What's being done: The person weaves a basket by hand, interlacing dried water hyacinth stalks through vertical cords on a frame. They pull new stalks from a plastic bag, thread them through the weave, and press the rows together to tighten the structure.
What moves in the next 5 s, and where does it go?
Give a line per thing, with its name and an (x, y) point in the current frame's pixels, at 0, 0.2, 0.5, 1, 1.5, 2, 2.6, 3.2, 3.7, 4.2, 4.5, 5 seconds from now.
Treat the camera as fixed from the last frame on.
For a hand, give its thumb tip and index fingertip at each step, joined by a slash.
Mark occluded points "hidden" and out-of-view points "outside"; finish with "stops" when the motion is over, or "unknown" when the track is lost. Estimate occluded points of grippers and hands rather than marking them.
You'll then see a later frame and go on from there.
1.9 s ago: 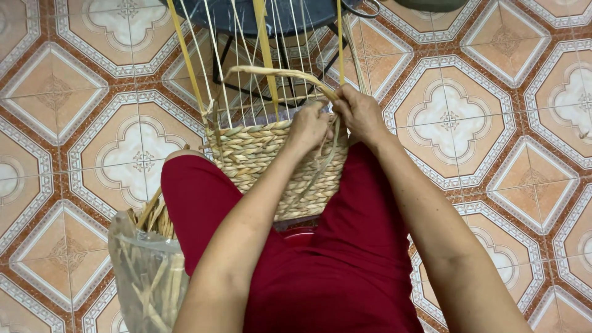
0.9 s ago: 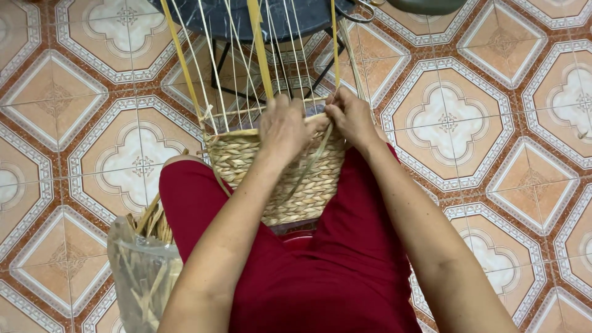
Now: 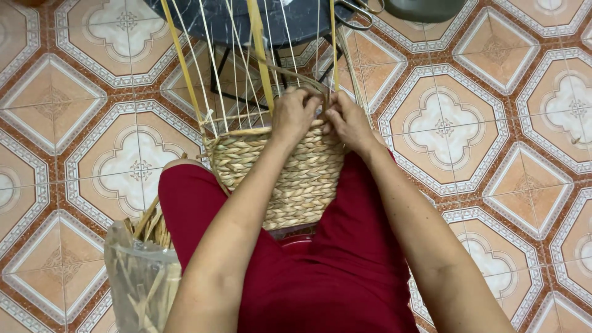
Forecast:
dried water hyacinth stalk: (231, 135) (231, 135) (231, 135) (224, 144) (245, 69) (278, 110) (189, 134) (196, 137) (219, 179) (241, 172) (232, 175) (229, 176)
dried water hyacinth stalk: (287, 73) (299, 95) (240, 162) (239, 154) (243, 152) hidden hidden (268, 187) stops
left hand: (314, 96)/(311, 90) (301, 87)/(314, 97) (309, 122)/(301, 107) (294, 129)/(305, 119) (302, 115)/(301, 111) (278, 96)/(279, 74) (291, 133)/(296, 119) (294, 119)/(298, 123) (286, 127)/(281, 119) (170, 132)/(166, 128) (172, 227)/(169, 225) (126, 208)/(131, 202)
right hand: (328, 110)/(328, 107) (326, 108)/(325, 106) (319, 120)/(312, 115) (333, 99)/(332, 101) (311, 113)/(313, 110) (306, 120)/(301, 116) (315, 106)/(315, 102) (302, 114)/(303, 110) (297, 124)/(291, 119) (295, 118)/(298, 113) stops

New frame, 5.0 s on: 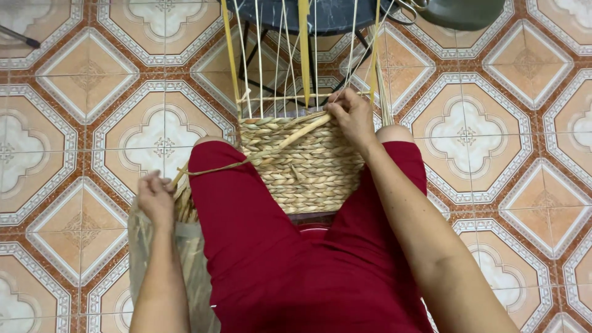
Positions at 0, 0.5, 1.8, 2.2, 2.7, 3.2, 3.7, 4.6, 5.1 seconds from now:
dried water hyacinth stalk: (259, 157) (238, 165) (247, 164) (227, 147) (288, 52) (317, 96) (232, 117) (245, 155) (291, 158)
dried water hyacinth stalk: (176, 179) (225, 150) (211, 138) (209, 139) (207, 139) (206, 138) (206, 138) (239, 57) (270, 39)
left hand: (156, 179)/(161, 174) (309, 118)/(310, 111) (328, 117)/(324, 110) (305, 119)/(310, 112) (320, 108)/(317, 110) (314, 117)/(321, 93) (293, 122)/(285, 108) (309, 118)/(304, 117) (302, 109)/(306, 103)
right hand: (330, 103)/(331, 102) (335, 105)/(337, 103) (335, 109)/(338, 104) (342, 89)/(339, 95) (328, 102)/(330, 100) (324, 108)/(317, 102) (322, 103)/(322, 100) (312, 102)/(314, 97) (317, 123)/(313, 108)

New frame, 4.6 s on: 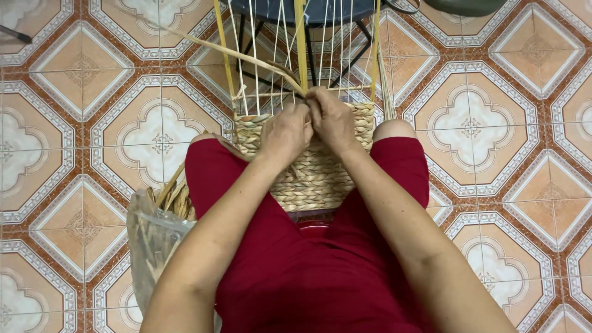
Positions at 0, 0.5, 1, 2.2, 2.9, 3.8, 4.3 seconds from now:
dried water hyacinth stalk: (240, 155) (289, 157) (296, 154) (293, 159) (293, 159) (293, 159) (286, 159)
dried water hyacinth stalk: (231, 53) (264, 33) (263, 38) (393, 126) (325, 98) (283, 112) (199, 126)
left hand: (306, 115)/(301, 114) (299, 106)/(303, 99) (305, 105)/(304, 105) (298, 112)/(291, 113) (259, 109)/(267, 112) (243, 121)/(248, 125) (241, 123)/(232, 137)
right hand: (309, 99)/(311, 94) (315, 121)/(311, 105) (307, 102)/(313, 73) (319, 98)/(324, 99) (329, 94)/(331, 95) (338, 89)/(339, 87) (312, 106)/(308, 96)

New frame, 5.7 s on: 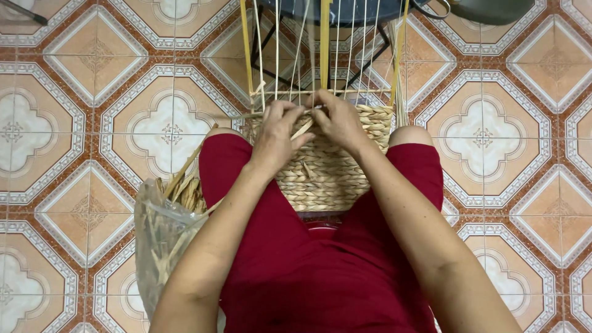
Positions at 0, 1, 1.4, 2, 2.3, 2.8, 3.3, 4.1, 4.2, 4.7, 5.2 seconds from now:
dried water hyacinth stalk: (298, 132) (292, 125) (288, 120) (271, 131) (269, 133) (269, 135) (270, 135) (290, 127) (291, 127) (288, 123) hidden
dried water hyacinth stalk: (252, 115) (231, 83) (224, 54) (226, 121) (213, 131) (214, 132) (213, 123) (210, 132) (211, 132) (206, 142) (183, 137)
dried water hyacinth stalk: hidden hidden hidden hidden hidden (164, 184) (178, 170) (206, 142) (206, 141) (211, 142) (179, 147)
left hand: (311, 136)/(302, 111) (291, 79)/(292, 92) (291, 114)/(284, 97) (225, 125)/(217, 123) (196, 197)/(191, 195) (156, 180)/(159, 172) unknown
right hand: (313, 110)/(312, 105) (311, 98)/(312, 96) (301, 104)/(298, 107) (300, 98)/(303, 99) (298, 100)/(301, 99) (301, 102)/(304, 98) (303, 102)/(304, 100) (311, 116)/(314, 112) (311, 118)/(315, 113) (302, 93)/(305, 97) (288, 108)/(291, 106)

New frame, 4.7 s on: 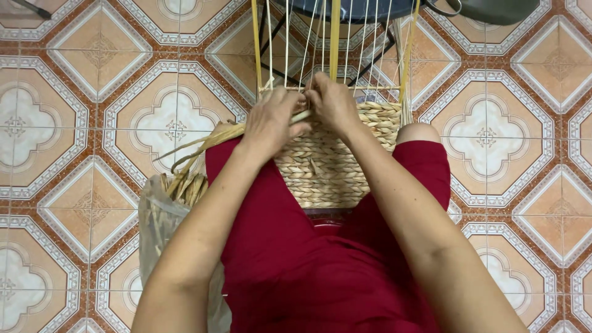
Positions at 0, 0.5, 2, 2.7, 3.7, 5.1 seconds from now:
dried water hyacinth stalk: (213, 137) (190, 132) (192, 140) (202, 123) (209, 115) (157, 85)
dried water hyacinth stalk: (217, 137) (186, 142) (211, 140) (224, 94) (120, 60) (208, 63)
left hand: (301, 121)/(299, 103) (274, 100)/(267, 92) (282, 108)/(280, 103) (276, 114)/(272, 106) (257, 71)/(262, 60) (266, 93)/(255, 90)
right hand: (310, 89)/(313, 93) (295, 103)/(298, 101) (303, 86)/(304, 86) (286, 101)/(288, 99) (285, 99)/(282, 97) (274, 99)/(278, 97)

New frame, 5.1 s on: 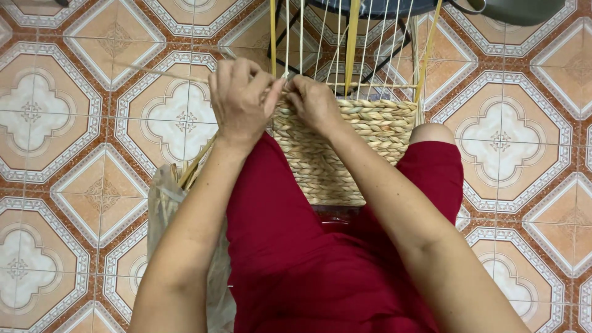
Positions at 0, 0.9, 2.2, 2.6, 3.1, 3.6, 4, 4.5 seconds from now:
dried water hyacinth stalk: (176, 76) (210, 52) (162, 97) (213, 128) (257, 155) (259, 157) (256, 156) (252, 156)
dried water hyacinth stalk: (227, 56) (247, 63) (157, 92) (259, 63) (264, 60) (264, 60) (246, 42) (243, 82)
left hand: (283, 88)/(271, 85) (272, 86)/(280, 90) (271, 94)/(257, 94) (274, 107)/(269, 105) (275, 98)/(285, 91) (267, 90)/(273, 90) (257, 82)/(262, 85) (227, 87)/(231, 93)
right hand: (289, 95)/(294, 93) (290, 89)/(290, 90) (275, 97)/(279, 95) (280, 96)/(280, 90) (288, 108)/(287, 103) (294, 109)/(285, 94) (296, 112)/(284, 95) (298, 106)/(287, 86)

